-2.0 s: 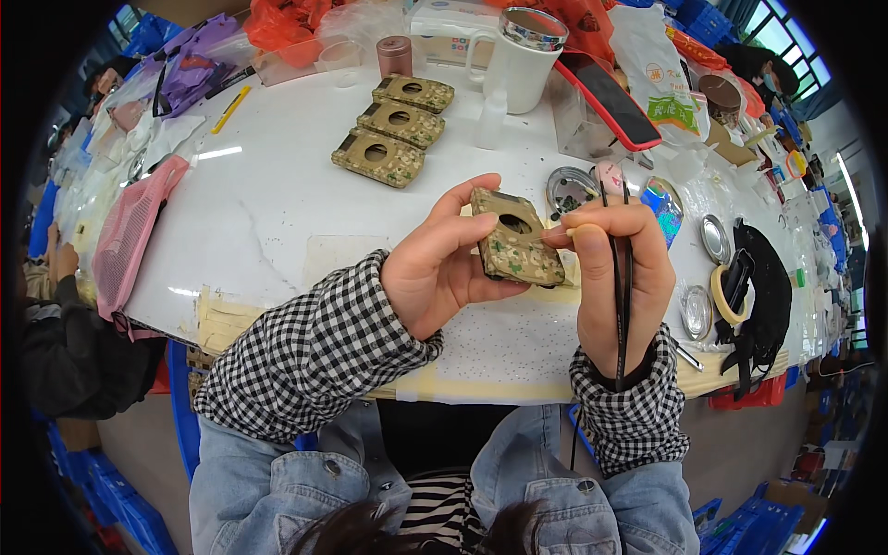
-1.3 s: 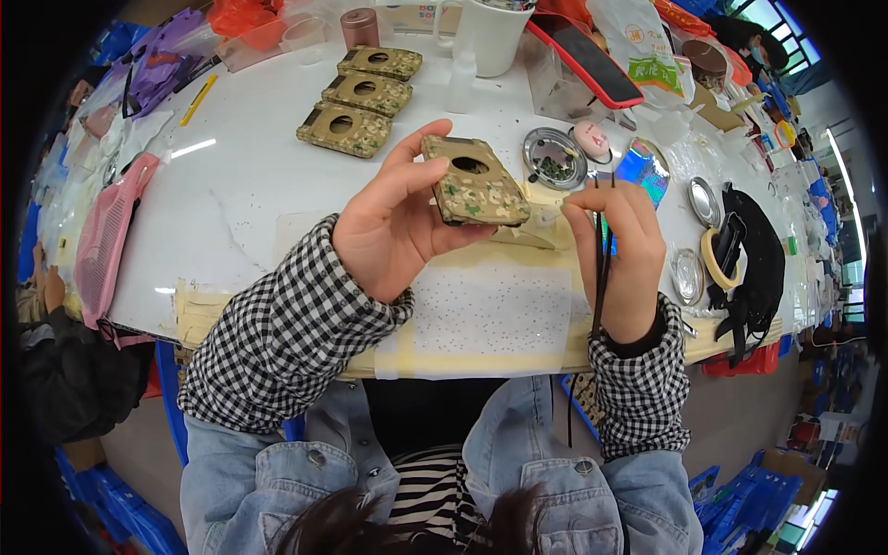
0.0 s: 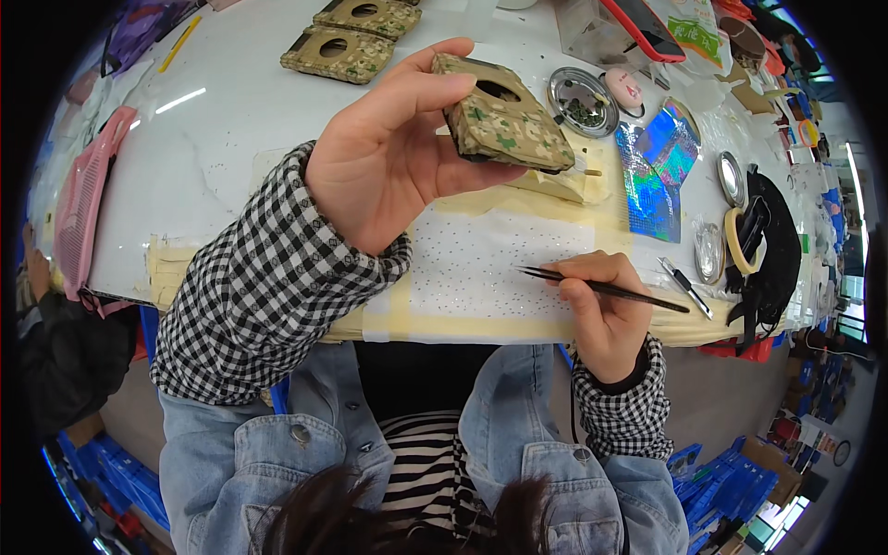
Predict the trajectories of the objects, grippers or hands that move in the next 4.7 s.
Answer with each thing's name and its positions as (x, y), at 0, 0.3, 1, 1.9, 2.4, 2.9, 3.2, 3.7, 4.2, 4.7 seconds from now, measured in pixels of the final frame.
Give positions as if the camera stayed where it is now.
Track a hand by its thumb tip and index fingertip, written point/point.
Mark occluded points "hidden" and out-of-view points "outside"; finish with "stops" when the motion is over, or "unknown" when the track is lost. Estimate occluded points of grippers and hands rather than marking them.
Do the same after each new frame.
black tweezers: (605, 287) (597, 304) (609, 248) (609, 245) (610, 244) (609, 245) (624, 248) (735, 147) (696, 135) (690, 131)
left hand: (437, 69)/(483, 51) (438, 69)/(482, 50) (455, 73)/(478, 56) unknown
right hand: (557, 286)/(565, 273) (544, 299)/(560, 282) (561, 249)/(562, 247) (562, 245)/(565, 243) (564, 245)/(564, 243) (564, 244)/(565, 243) (588, 243)/(590, 239) (661, 120)/(663, 112) (599, 113)/(605, 106) (589, 110)/(595, 103)

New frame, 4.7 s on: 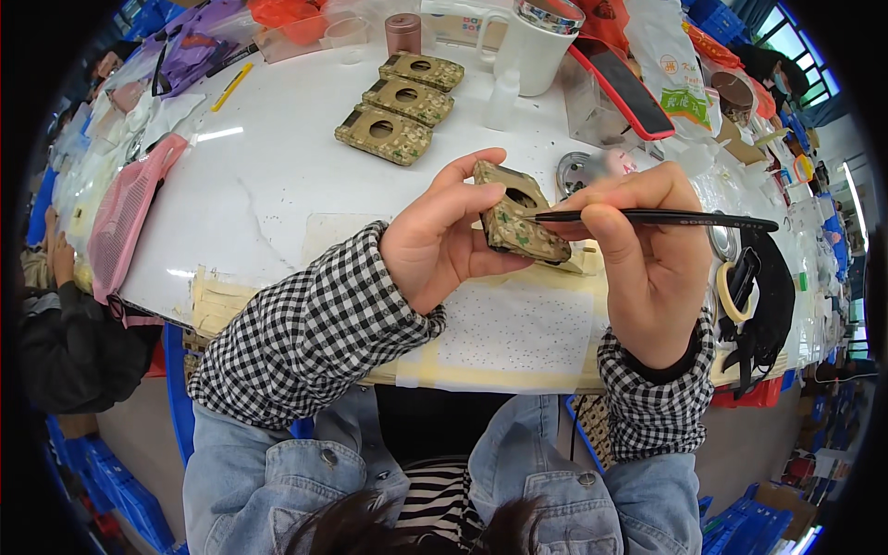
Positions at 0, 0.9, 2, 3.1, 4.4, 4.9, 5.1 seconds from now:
camouflage model tank hull: (522, 212) (524, 238) (523, 244) (515, 233) (512, 236) (516, 238) (520, 242)
black tweezers: (655, 216) (649, 189) (645, 187) (637, 189) hidden (644, 191) (648, 202)
left hand: (489, 183)/(507, 161) (526, 211)/(534, 222) (529, 224)/(533, 225) (518, 236)/(522, 226) (516, 240)/(523, 227) (514, 210)/(532, 213) (510, 190)/(538, 209)
right hand: (582, 209)/(587, 202) (627, 173)/(615, 184) (621, 171)/(612, 181) (612, 174)/(605, 187) unknown

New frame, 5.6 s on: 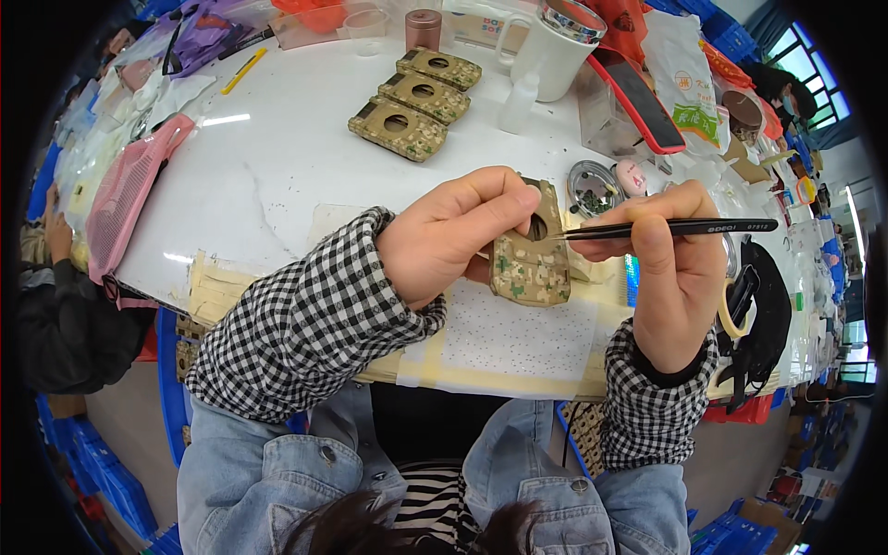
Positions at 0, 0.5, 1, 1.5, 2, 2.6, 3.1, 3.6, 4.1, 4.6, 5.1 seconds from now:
black tweezers: (665, 229) (654, 212) (652, 234) (650, 247) (649, 247) (650, 250) (646, 251) (646, 250) (643, 253) stops
left hand: (527, 193)/(533, 220) (534, 200)/(541, 245) (532, 212)/(547, 229) (526, 242)/(548, 221) (520, 255)/(548, 222) (518, 261)/(548, 226) (514, 255)/(546, 222) (511, 256)/(544, 223) (508, 260)/(543, 223) (503, 262)/(536, 226) (502, 263)/(534, 227)
right hand: (651, 212)/(632, 214) (640, 195)/(631, 199) (633, 225)/(622, 219) (612, 249)/(607, 239) (602, 251)/(604, 240) (598, 257)/(599, 241) (595, 255)/(602, 239) (599, 253)/(601, 237) (590, 259)/(597, 242) (594, 260)/(596, 241) (592, 253)/(596, 237)

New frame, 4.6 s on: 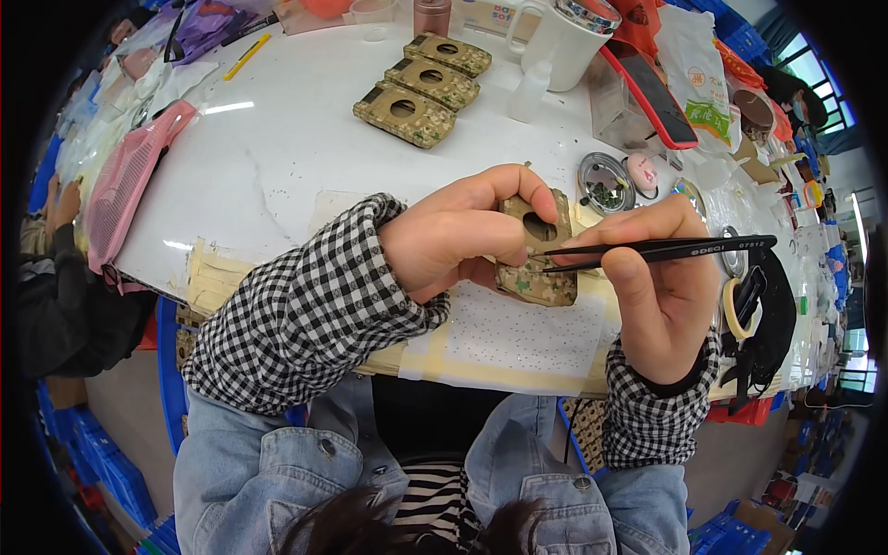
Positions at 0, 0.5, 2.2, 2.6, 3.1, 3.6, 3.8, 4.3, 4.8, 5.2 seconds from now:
camouflage model tank hull: (537, 246) (534, 246) (537, 247) (535, 247) (547, 228) stops
black tweezers: (655, 250) (654, 247) (652, 248) (651, 248) (684, 250) (678, 252) stops
left hand: (512, 254)/(547, 217) (511, 255)/(544, 219) (519, 226)/(550, 212) (519, 224)/(551, 212) (526, 148)/(573, 167) (518, 148)/(561, 173) stops
right hand: (608, 255)/(610, 235) (606, 247)/(610, 231) (612, 243)/(615, 235) (610, 243)/(613, 235) (665, 248)/(665, 230) (635, 245)/(649, 229) (628, 246)/(644, 230) stops

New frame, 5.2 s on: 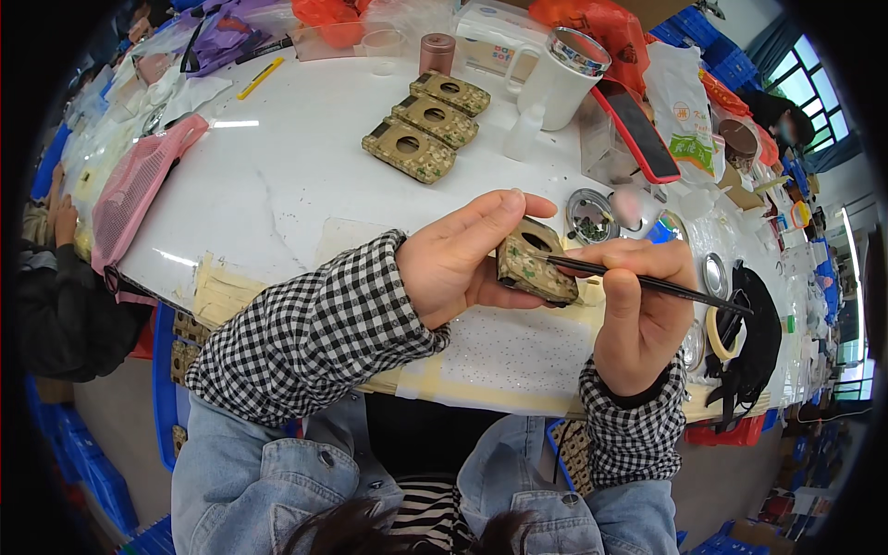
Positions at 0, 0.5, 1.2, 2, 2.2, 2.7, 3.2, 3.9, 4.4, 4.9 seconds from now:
camouflage model tank hull: (537, 259) (537, 260) (537, 261) (531, 251) (527, 248) (525, 244) (532, 256) (534, 262) (533, 259) (521, 243)
black tweezers: (645, 282) (646, 281) (645, 281) (700, 292) (674, 315) (619, 312) (662, 322) (641, 300) (665, 309) (619, 305)
left hand: (513, 188)/(551, 214) (513, 190)/(550, 213) (513, 190)/(551, 215) (513, 180)/(533, 186) (502, 180)/(529, 191) (499, 182)/(528, 196) (511, 191)/(531, 201) (514, 195)/(536, 206) stops
right hand: (601, 276)/(614, 262) (603, 276)/(616, 262) (603, 276)/(616, 261) (687, 279)/(682, 259) (647, 283)/(648, 272) (595, 286)/(605, 273) (620, 282)/(632, 267) (600, 266)/(601, 262) (633, 263)/(630, 260) (597, 274)/(609, 260)

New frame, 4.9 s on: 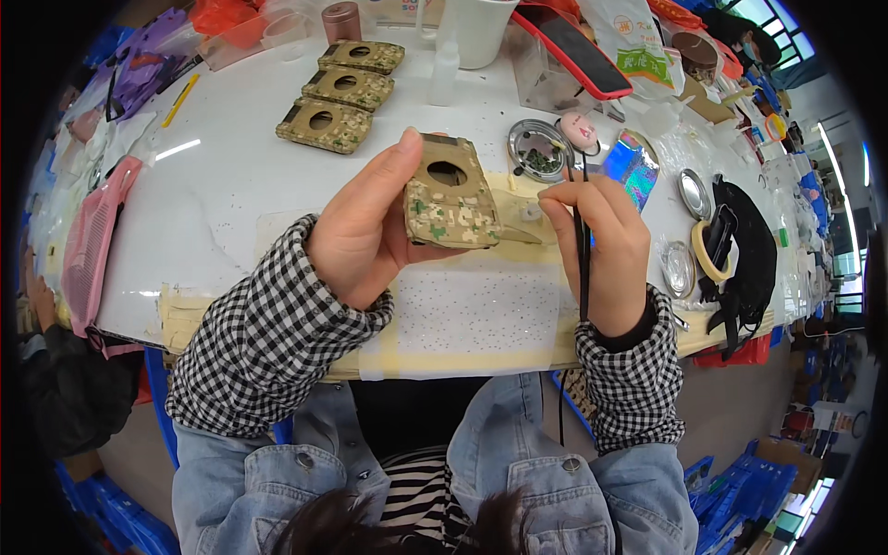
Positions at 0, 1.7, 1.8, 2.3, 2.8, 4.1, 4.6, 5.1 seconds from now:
camouflage model tank hull: (448, 191) (432, 199) (432, 200) (434, 201) (448, 199) hidden (453, 205) hidden
black tweezers: (583, 239) (618, 279) (617, 279) (624, 276) (648, 210) (594, 203) stops
left hand: (403, 131)/(464, 149) (385, 138)/(451, 152) (386, 138)/(450, 152) (387, 140)/(452, 153) (400, 138)/(454, 152) unknown
right hand: (550, 208)/(560, 190) (587, 279)/(582, 278) (587, 279)/(582, 278) (599, 270)/(590, 274) (601, 204)/(587, 199) (525, 208)/(521, 198) stops

